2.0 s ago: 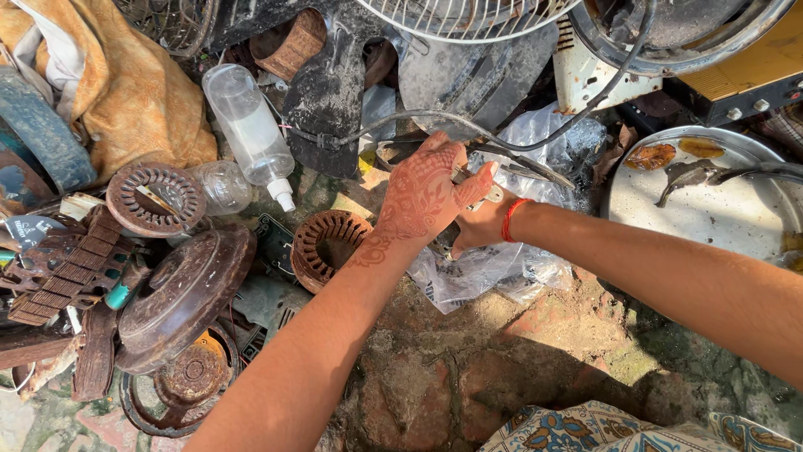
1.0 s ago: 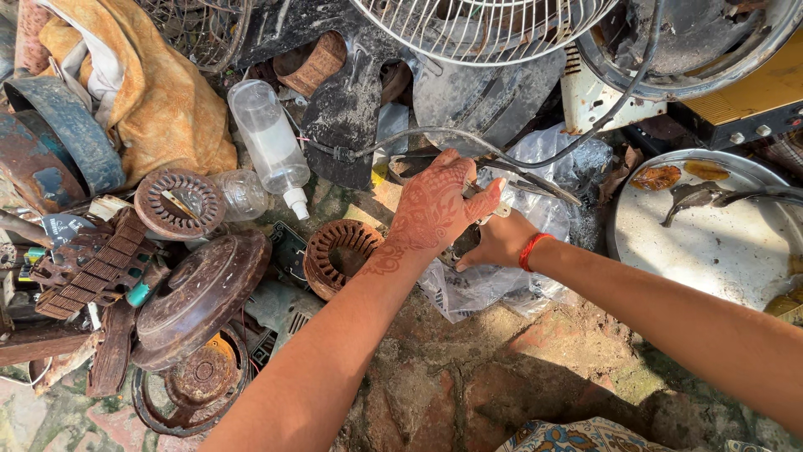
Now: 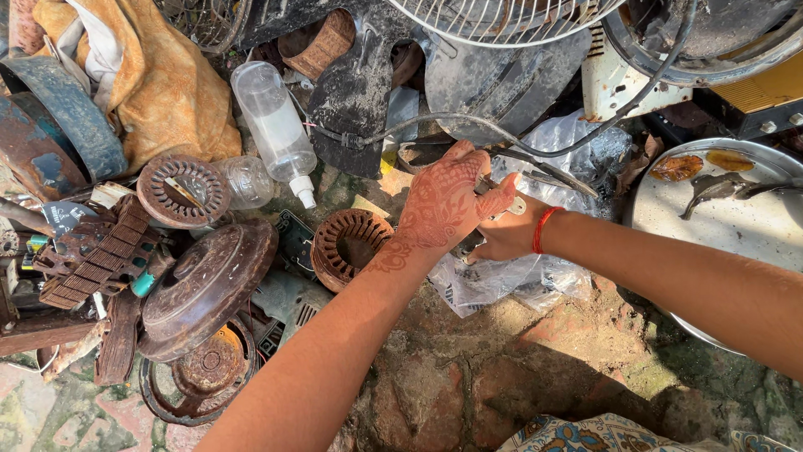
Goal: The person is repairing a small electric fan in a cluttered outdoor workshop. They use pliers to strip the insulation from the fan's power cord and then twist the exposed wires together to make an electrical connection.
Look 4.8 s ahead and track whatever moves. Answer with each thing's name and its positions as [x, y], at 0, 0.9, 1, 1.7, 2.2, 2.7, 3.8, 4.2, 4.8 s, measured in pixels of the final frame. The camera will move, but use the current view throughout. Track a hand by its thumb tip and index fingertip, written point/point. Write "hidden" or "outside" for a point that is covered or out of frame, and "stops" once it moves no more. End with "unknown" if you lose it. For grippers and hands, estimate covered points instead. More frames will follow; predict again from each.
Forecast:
small metal fan motor rotor with bracket: [468, 245] [466, 249] [466, 249] [484, 237] [482, 242] [479, 242] [472, 246] [472, 240] [479, 241]
right hand: [472, 259]/[462, 211] [479, 259]/[471, 227] [475, 257]/[464, 225] [477, 263]/[512, 232] [477, 237]/[484, 239] [477, 243]/[483, 218] [477, 249]/[477, 228] [481, 261]/[485, 241] [481, 238]/[475, 223]

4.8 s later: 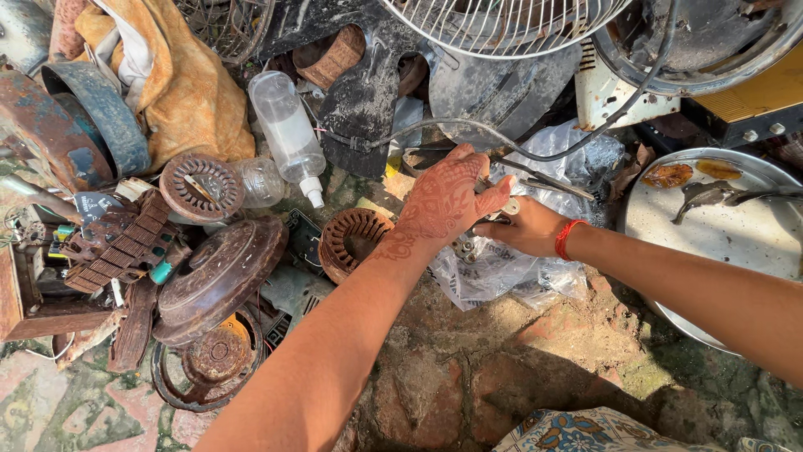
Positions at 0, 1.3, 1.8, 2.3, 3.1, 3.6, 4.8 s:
small metal fan motor rotor with bracket: [477, 237] [471, 245] [486, 239] [486, 255] [483, 258] [478, 258] [478, 251]
left hand: [511, 190]/[480, 171] [522, 195]/[484, 170] [521, 201]/[481, 178] [519, 199]/[483, 170] [517, 199]/[481, 167] [513, 201]/[479, 169] [512, 212]/[478, 173]
right hand: [478, 234]/[473, 221] [492, 253]/[477, 239] [482, 234]/[480, 228] [509, 268]/[467, 250] [511, 272]/[475, 250] [504, 269]/[467, 247] [491, 266]/[482, 235]

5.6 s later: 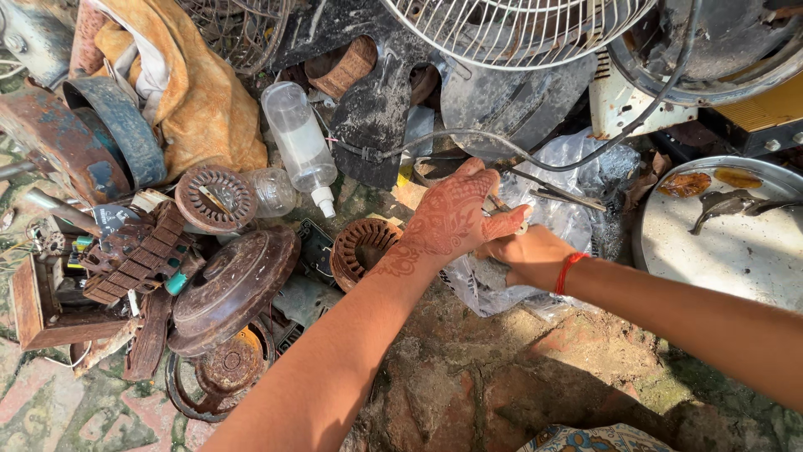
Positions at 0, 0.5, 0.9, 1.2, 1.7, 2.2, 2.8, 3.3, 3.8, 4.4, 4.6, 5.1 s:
metal pliers: [503, 210] [507, 208] [506, 209] [508, 207] [506, 207] [505, 209] [500, 207] [496, 191] [494, 183] [504, 200] stops
small metal fan motor rotor with bracket: [491, 265] [489, 265] [491, 268] [490, 265] [488, 263] [487, 259] [491, 261] [509, 250] [508, 243] [513, 244] [514, 244] [507, 245]
left hand: [527, 218]/[488, 191] [529, 217]/[492, 189] [530, 216]/[492, 184] [529, 213]/[489, 192] [527, 216]/[489, 190] [528, 218]/[487, 188] [524, 211]/[487, 174] [528, 191]/[477, 186] [527, 189]/[476, 182] [531, 201]/[483, 215] [535, 202]/[488, 212] [533, 202]/[485, 219]
right hand: [508, 282]/[479, 253] [511, 283]/[472, 245] [514, 281]/[478, 249] [515, 278]/[482, 244] [503, 270]/[473, 243] [498, 267]/[484, 243] [506, 296]/[476, 239] [499, 262]/[495, 239] [496, 256]/[498, 233] [487, 255]/[496, 237] [491, 259]/[500, 237] [491, 256]/[500, 228]

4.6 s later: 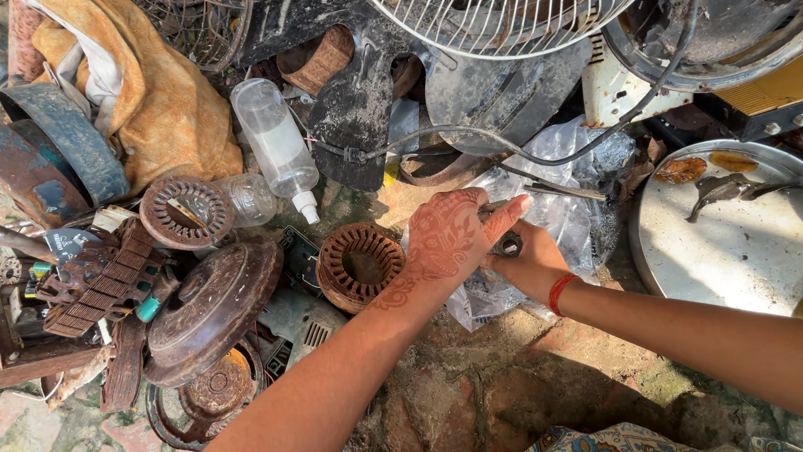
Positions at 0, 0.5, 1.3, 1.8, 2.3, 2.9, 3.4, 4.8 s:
small metal fan motor rotor with bracket: [507, 246] [500, 249] [486, 260] hidden hidden [510, 245] [507, 249] [496, 252]
left hand: [528, 207]/[479, 217] [527, 207]/[475, 225] [524, 203]/[472, 227] [520, 201]/[470, 225] [519, 202]/[470, 217] [520, 209]/[470, 198] [523, 209]/[469, 211] [522, 210]/[478, 224]
right hand: [484, 263]/[493, 239] [484, 261]/[491, 230] [479, 261]/[481, 243] [487, 266]/[481, 256] [491, 273]/[482, 263] [494, 265]/[500, 234] [487, 265]/[493, 238] [492, 253]/[489, 248]

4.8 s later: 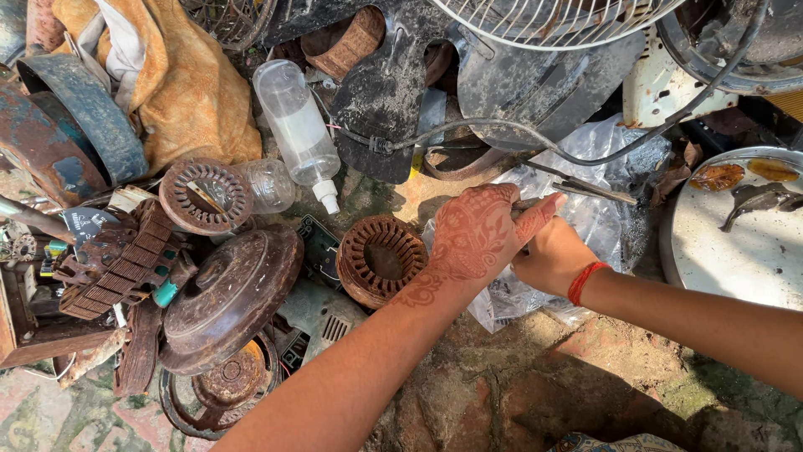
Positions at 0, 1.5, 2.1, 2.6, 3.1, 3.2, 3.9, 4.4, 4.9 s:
metal pliers: [528, 205] [544, 210] [551, 221] [579, 231] hidden hidden hidden hidden hidden
small metal fan motor rotor with bracket: [522, 251] [512, 250] [551, 246] [555, 245] [557, 251] [556, 255] hidden hidden hidden
left hand: [562, 209]/[510, 222] [575, 240]/[511, 206] [532, 206]/[531, 202] [578, 264]/[562, 193] [556, 231]/[566, 179] [557, 228]/[575, 179] [562, 239]/[580, 191] [546, 239]/[562, 193] [542, 241]/[565, 205]
right hand: [518, 252]/[515, 246] [521, 249]/[516, 232] [545, 272]/[544, 238] [543, 273]/[544, 247] [540, 279]/[539, 239] [538, 283]/[535, 247] [513, 268]/[505, 252] [505, 270]/[493, 259] [494, 271]/[487, 261]

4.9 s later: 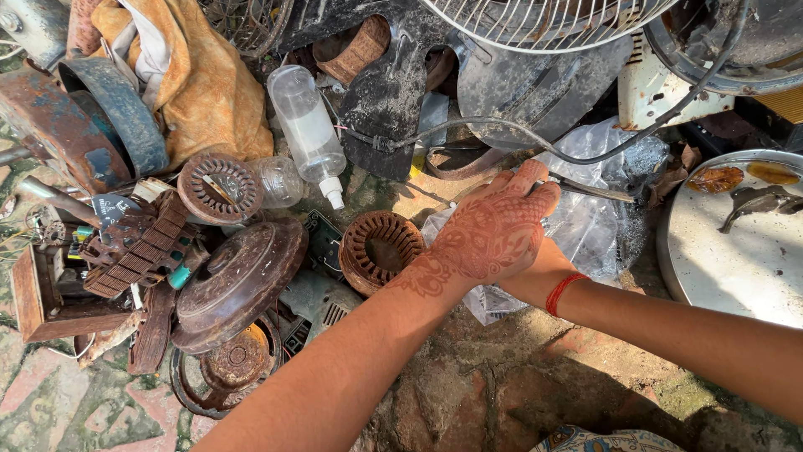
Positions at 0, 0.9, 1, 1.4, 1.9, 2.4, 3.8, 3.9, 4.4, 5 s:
left hand: [527, 227]/[549, 193] [523, 217]/[534, 191] [525, 217]/[536, 190] [535, 220]/[551, 191] [517, 210]/[522, 193] [516, 207]/[519, 192] [513, 202]/[517, 192] [513, 205]/[519, 195] [515, 209]/[518, 197] [542, 213]/[547, 190]
right hand: [485, 260]/[479, 250] [502, 259]/[494, 256] [498, 259]/[490, 255] [495, 260]/[484, 247] [500, 254]/[495, 246] [502, 254]/[500, 247] [495, 261]/[493, 240] [494, 261]/[495, 246] [495, 258]/[492, 239] [490, 263]/[473, 244]

